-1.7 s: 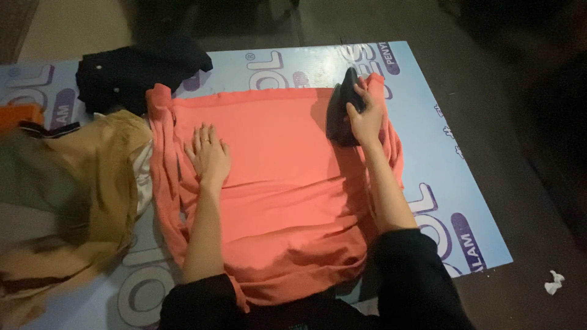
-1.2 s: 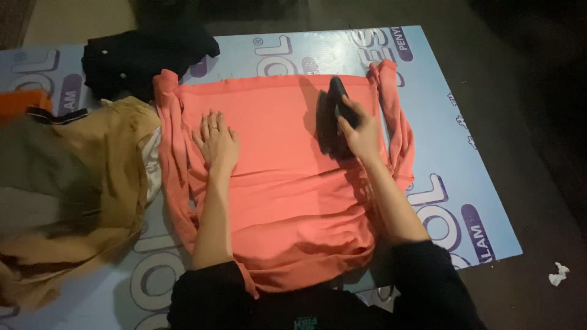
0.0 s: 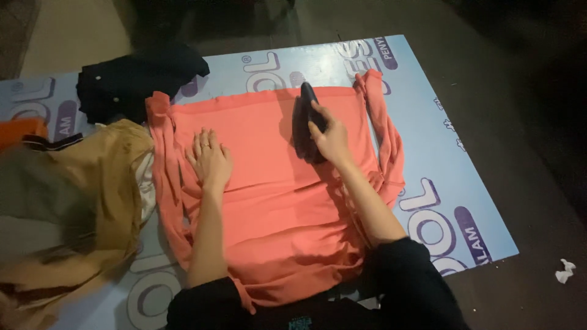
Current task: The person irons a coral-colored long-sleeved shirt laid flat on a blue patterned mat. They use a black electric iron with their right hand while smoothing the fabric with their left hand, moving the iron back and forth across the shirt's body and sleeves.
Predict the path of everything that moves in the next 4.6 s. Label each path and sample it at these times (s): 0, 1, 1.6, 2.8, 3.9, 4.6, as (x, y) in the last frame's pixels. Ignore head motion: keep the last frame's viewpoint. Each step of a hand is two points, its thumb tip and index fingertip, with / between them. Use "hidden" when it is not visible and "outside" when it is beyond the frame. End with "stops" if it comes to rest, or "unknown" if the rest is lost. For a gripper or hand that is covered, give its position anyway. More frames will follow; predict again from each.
black electric iron: (309, 125) (290, 141) (283, 129) (268, 148) (218, 132) (206, 134)
left hand: (221, 148)/(212, 133) (222, 147)/(212, 133) (222, 145)/(212, 131) (273, 153)/(264, 136) (216, 129)/(208, 115) (202, 130)/(193, 118)
right hand: (311, 123)/(312, 102) (294, 143)/(294, 120) (285, 124)/(289, 105) (343, 133)/(346, 124) stops

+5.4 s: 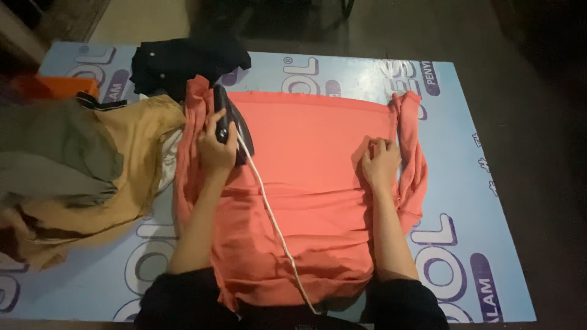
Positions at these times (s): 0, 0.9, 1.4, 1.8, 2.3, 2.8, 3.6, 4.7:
black electric iron: (231, 126) (242, 147) (245, 123) (251, 157) (250, 124) (254, 139) (262, 149) (261, 124)
left hand: (235, 123)/(227, 108) (245, 145)/(240, 131) (245, 119)/(240, 105) (253, 162)/(246, 145) (254, 119)/(248, 105) (248, 139)/(250, 125) (241, 148)/(255, 137) (230, 145)/(221, 131)
right hand: (367, 151)/(373, 143) (366, 150)/(374, 143) (368, 151)/(373, 143) (367, 150)/(373, 143) (367, 151)/(373, 143) (369, 152)/(374, 143) (369, 152)/(374, 143) (260, 131)/(259, 99)

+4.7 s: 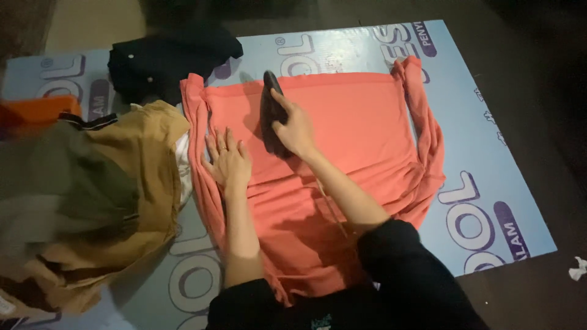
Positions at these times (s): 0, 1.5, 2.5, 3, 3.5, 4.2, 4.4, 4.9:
black electric iron: (275, 116) (331, 128) (345, 100) (357, 126) (379, 108) (482, 117) (502, 126) (493, 125)
left hand: (240, 144)/(228, 130) (256, 142)/(240, 128) (257, 123)/(241, 110) (256, 123)/(241, 112) (258, 123)/(242, 111) (257, 124)/(243, 113) (255, 123)/(242, 114) (252, 131)/(247, 120)
right hand: (275, 124)/(270, 89) (336, 137)/(336, 105) (350, 103)/(356, 78) (363, 135)/(369, 110) (386, 113)/(394, 91) (459, 149)/(491, 131) (467, 149)/(495, 139) (469, 160)/(516, 141)

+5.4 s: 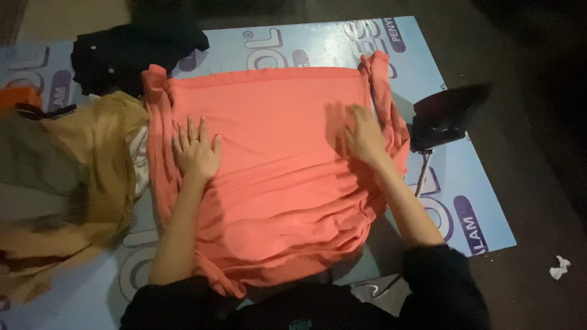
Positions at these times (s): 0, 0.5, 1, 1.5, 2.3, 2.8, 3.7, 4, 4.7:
coral long-sleeved shirt: (277, 172) (279, 170) (277, 154) (275, 141) (275, 126) (274, 115) (271, 137) (275, 139) (275, 115)
left hand: (218, 137)/(202, 120) (213, 112)/(198, 96) (210, 86)/(196, 75) (204, 74)/(188, 67) (224, 101)/(208, 84) (210, 82)/(204, 72) (194, 69)/(184, 58) (203, 75)/(195, 62) (194, 38)/(163, 1)
right hand: (347, 129)/(347, 108) (332, 90)/(343, 76) (326, 60)/(332, 47) (327, 62)/(332, 49) (326, 88)/(336, 72) (324, 69)/(334, 54) (335, 63)/(338, 50) (325, 55)/(332, 30) (326, 32)/outside

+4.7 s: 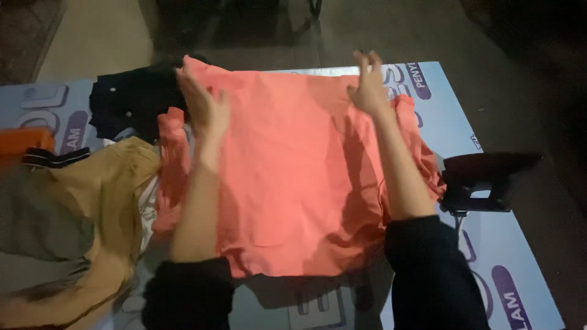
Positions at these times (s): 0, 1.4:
left hand: (214, 94)/(186, 61) (243, 162)/(218, 150)
right hand: (352, 87)/(355, 53) (516, 199)/outside

